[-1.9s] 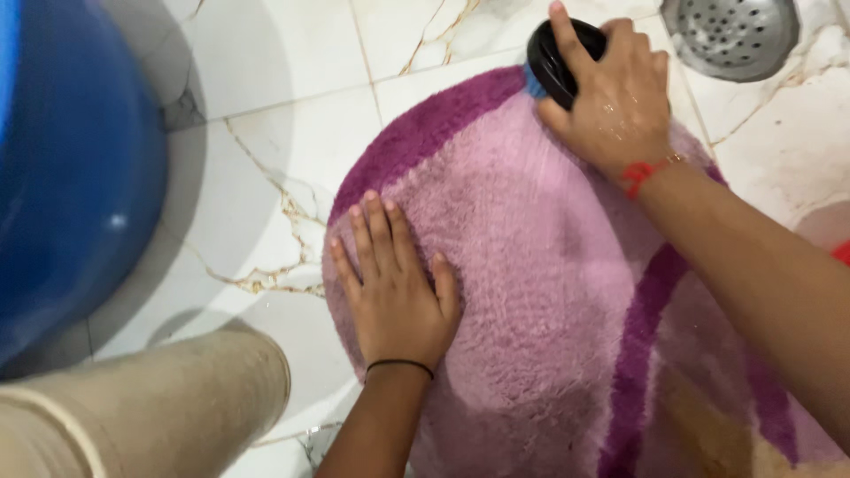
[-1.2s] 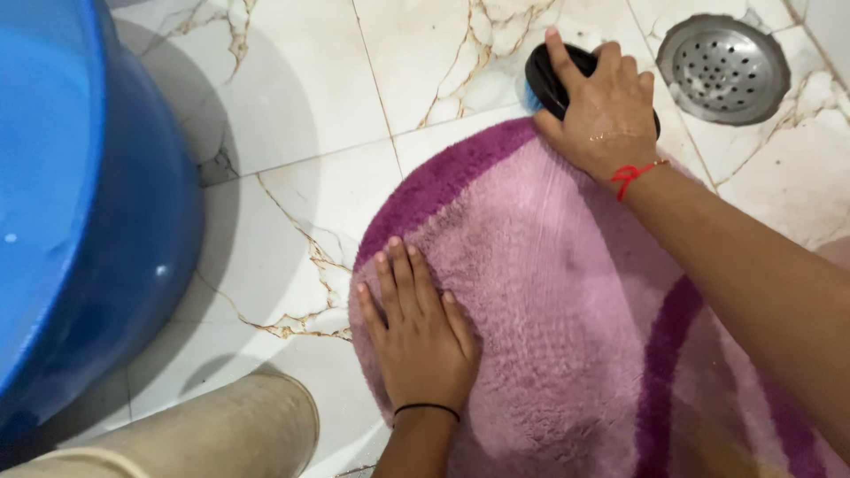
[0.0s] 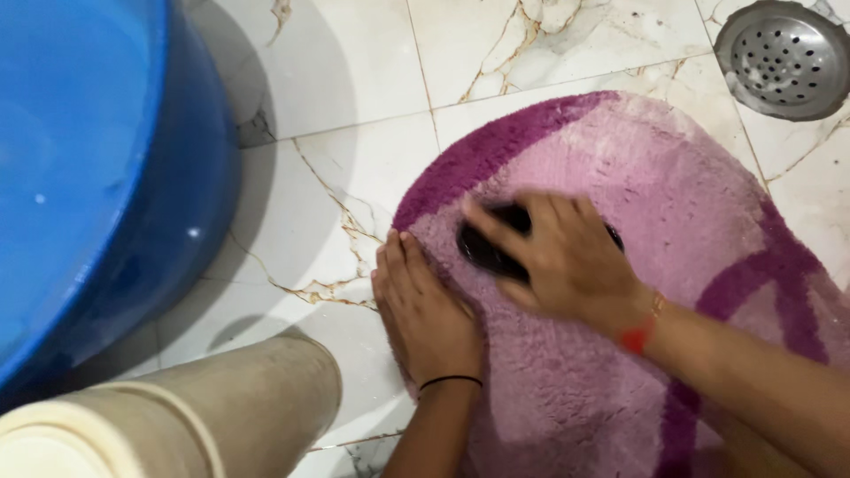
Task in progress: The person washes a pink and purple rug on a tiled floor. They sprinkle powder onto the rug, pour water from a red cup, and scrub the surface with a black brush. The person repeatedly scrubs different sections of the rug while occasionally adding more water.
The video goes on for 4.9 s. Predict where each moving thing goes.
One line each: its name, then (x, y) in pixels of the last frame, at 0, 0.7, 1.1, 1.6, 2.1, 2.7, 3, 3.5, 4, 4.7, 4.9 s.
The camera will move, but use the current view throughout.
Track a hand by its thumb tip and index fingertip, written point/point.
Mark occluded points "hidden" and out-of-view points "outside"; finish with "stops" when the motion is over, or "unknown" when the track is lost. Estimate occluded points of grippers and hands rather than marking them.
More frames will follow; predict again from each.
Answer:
black scrub brush with blue bristles: (534, 243) (635, 143) (708, 288) (691, 285) (648, 363) (590, 191) (546, 405) (598, 158) (529, 209) (689, 146) (661, 226)
pink and purple rug: (624, 325) (624, 325) (650, 378) (675, 401) (682, 439) (670, 410) stops
left hand: (440, 283)/(406, 236) (436, 279)/(399, 242) (452, 181)/(420, 170) (405, 309)/(387, 308) (425, 467)/(377, 435) (470, 396)/(428, 342) (459, 385)/(411, 335) (455, 382)/(414, 331) (427, 376)/(369, 341) stops
right hand: (492, 267)/(469, 200) (584, 174)/(626, 70) (653, 314)/(707, 227) (657, 324)/(663, 231) (621, 415)/(606, 311) (539, 225)/(554, 133) (498, 434)/(467, 350) (531, 184)/(564, 90) (482, 233)/(490, 150) (618, 151)/(672, 62) (611, 280)/(634, 184)

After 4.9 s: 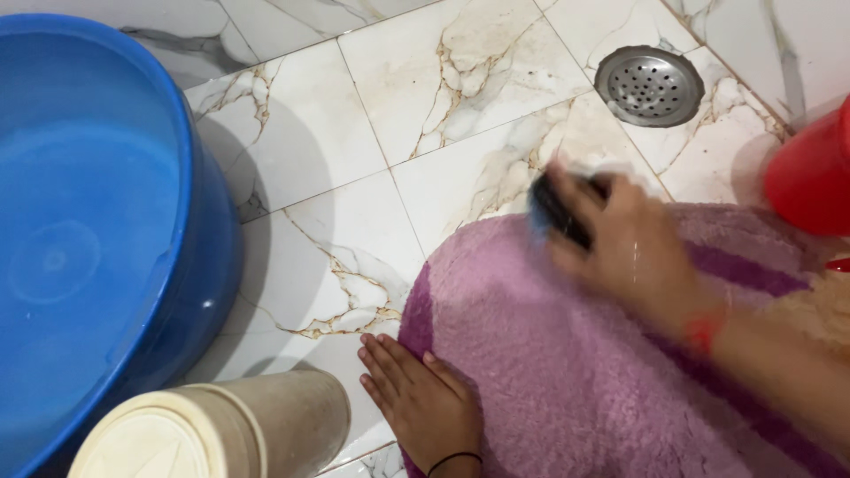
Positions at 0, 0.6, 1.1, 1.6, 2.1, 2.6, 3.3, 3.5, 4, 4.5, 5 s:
black scrub brush with blue bristles: (587, 212) (562, 202) (569, 209) (569, 209) (569, 209) (569, 209) (569, 209) (569, 209) (573, 222) (573, 289) (565, 272)
red plastic mug: (810, 170) (810, 170) outside (825, 227) outside stops
left hand: (428, 354)/(376, 335) (430, 353)/(379, 331) (467, 347)/(430, 306) (554, 325)/(504, 281) (677, 420)/(685, 357) (530, 295)/(518, 245) (668, 409)/(642, 343) (635, 296)/(599, 225) (618, 282)/(636, 174) (619, 346)/(600, 256) (630, 298)/(622, 228)
right hand: (557, 255)/(557, 182) (542, 223)/(568, 147) (814, 213)/outside (775, 305)/(758, 264) (797, 241)/(836, 192) (520, 411)/(550, 346) (707, 309)/(762, 272) (616, 358)/(676, 319) (577, 448)/(572, 380) (614, 402)/(658, 358) (564, 461)/(595, 399)

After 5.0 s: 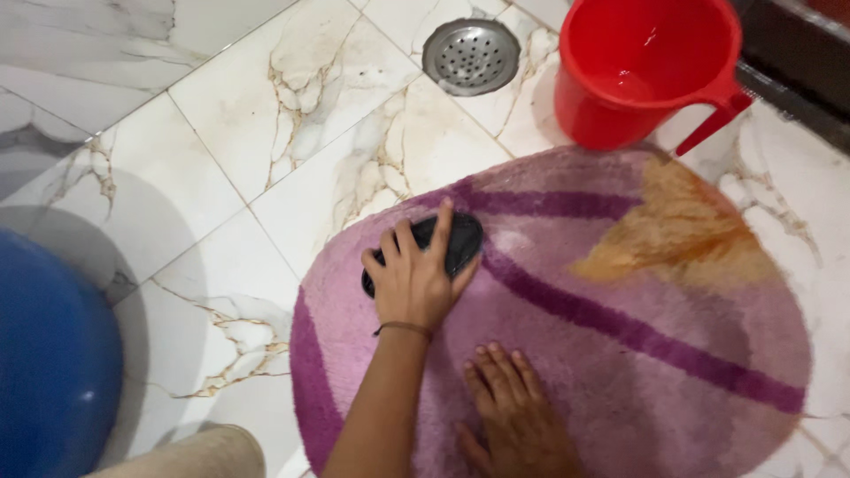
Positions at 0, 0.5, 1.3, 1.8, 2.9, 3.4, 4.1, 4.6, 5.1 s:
black scrub brush with blue bristles: (422, 256) (430, 213) (438, 211) (410, 165) (440, 218) (490, 238) (453, 251) (382, 147) (375, 187)
left hand: (476, 262)/(446, 203) (478, 212)/(433, 163) (493, 215)/(456, 164) (458, 148)/(419, 129) (494, 220)/(460, 168) (530, 235)/(497, 174) (495, 246)/(467, 184) (424, 136)/(383, 99) (422, 185)/(381, 138)
right hand: (460, 429)/(471, 363) (462, 419)/(471, 364) (509, 307)/(521, 259) (512, 290)/(532, 234) (513, 290)/(530, 236) (518, 277)/(526, 233) (514, 275)/(517, 231) stops

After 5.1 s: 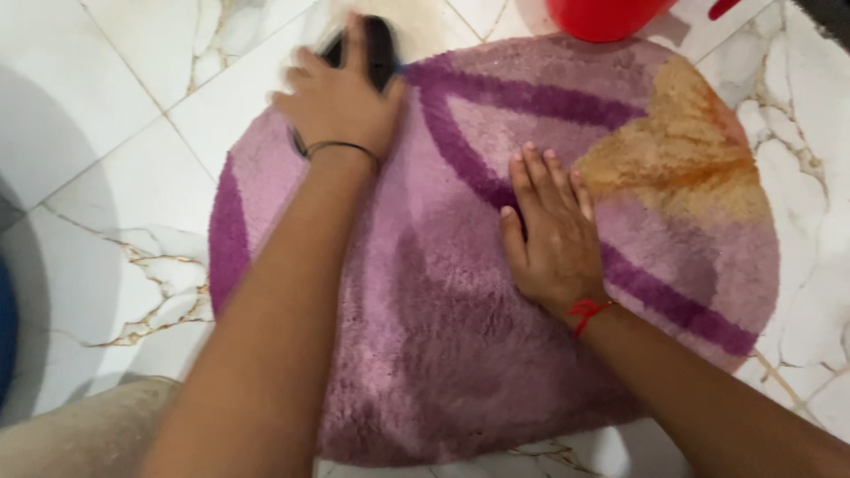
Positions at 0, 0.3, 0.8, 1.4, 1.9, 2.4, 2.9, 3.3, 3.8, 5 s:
black scrub brush with blue bristles: (345, 85) (371, 70) (247, 98) (241, 97) (430, 91) (419, 92) (266, 148) (303, 202) (399, 300) (456, 290)
left hand: (405, 84)/(353, 11) (435, 61)/outside (307, 77)/(235, 28) (298, 85)/(224, 28) (477, 86)/(430, 5) (463, 82)/(403, 16) (324, 124)/(239, 75) (360, 188)/(291, 126) (450, 284)/(378, 222) (349, 308)/(300, 270)
right hand: (512, 210)/(524, 154) (508, 208)/(521, 154) (510, 207)/(521, 150) (509, 208)/(521, 150) (508, 209)/(519, 150) (511, 212)/(522, 156) (509, 211)/(521, 154) (508, 211)/(519, 155) (511, 218)/(523, 159) (457, 339)/(395, 269)

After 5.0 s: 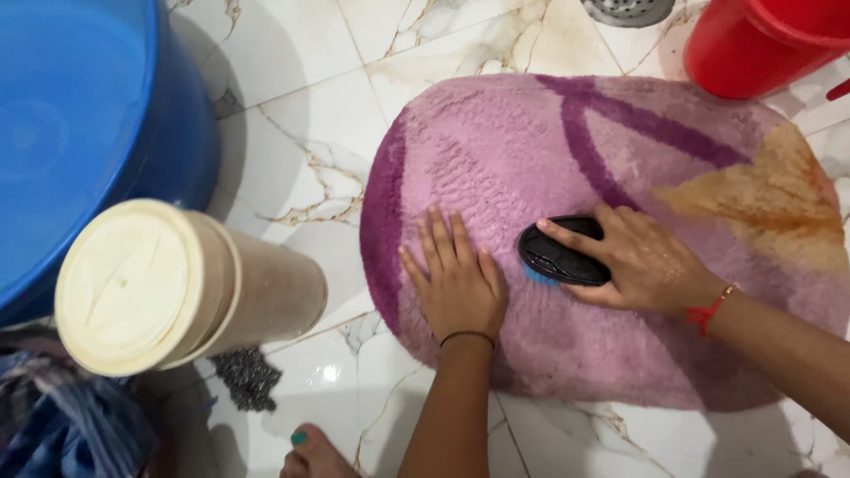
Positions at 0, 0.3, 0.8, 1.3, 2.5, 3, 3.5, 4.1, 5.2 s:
black scrub brush with blue bristles: (582, 252) (625, 140) (617, 77) (576, 89) (519, 207) (516, 178) (522, 81) (481, 149) (421, 175)
left hand: (482, 251)/(451, 212) (483, 254)/(454, 214) (475, 247)/(436, 213) (454, 250)/(410, 222) (431, 249)/(379, 244) (430, 243)/(378, 240) stops
right hand: (569, 296)/(535, 224) (579, 175)/(599, 108) (573, 113)/(579, 62) (542, 130)/(538, 79) (501, 231)/(476, 174) (454, 296)/(448, 253) (489, 131)/(496, 93) (465, 193)/(443, 149) (395, 200)/(382, 163)

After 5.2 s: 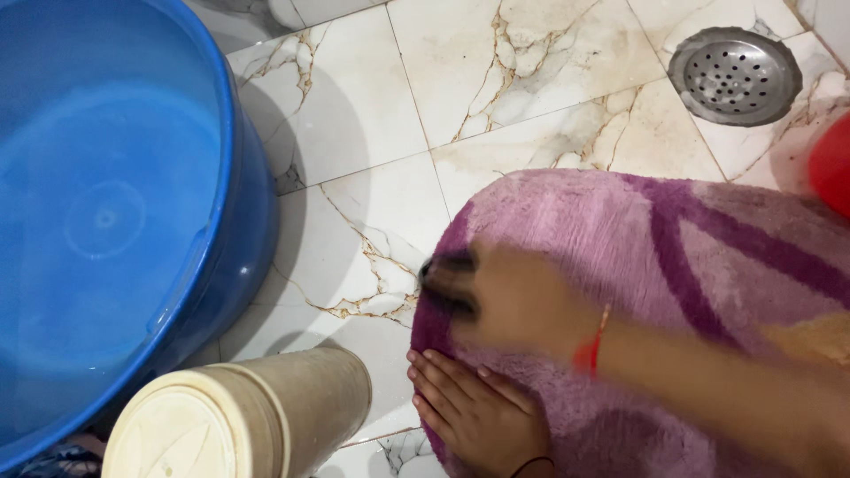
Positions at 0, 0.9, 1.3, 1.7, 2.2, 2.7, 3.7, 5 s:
black scrub brush with blue bristles: (481, 288) (581, 230) (588, 316) (592, 394) (626, 329) (652, 274) (720, 259) (772, 370)
left hand: (481, 366)/(427, 351) (480, 369)/(425, 353) (481, 369)/(426, 353) (480, 364)/(426, 349) (479, 363)/(425, 346) (480, 362)/(426, 345) (482, 367)/(429, 349) (473, 345)/(430, 300)
right hand: (450, 317)/(439, 267) (546, 285)/(530, 226) (555, 351)/(532, 287) (569, 389)/(539, 323) (612, 362)/(570, 286) (619, 325)/(582, 251) (664, 317)/(651, 247) (717, 374)/(770, 304)

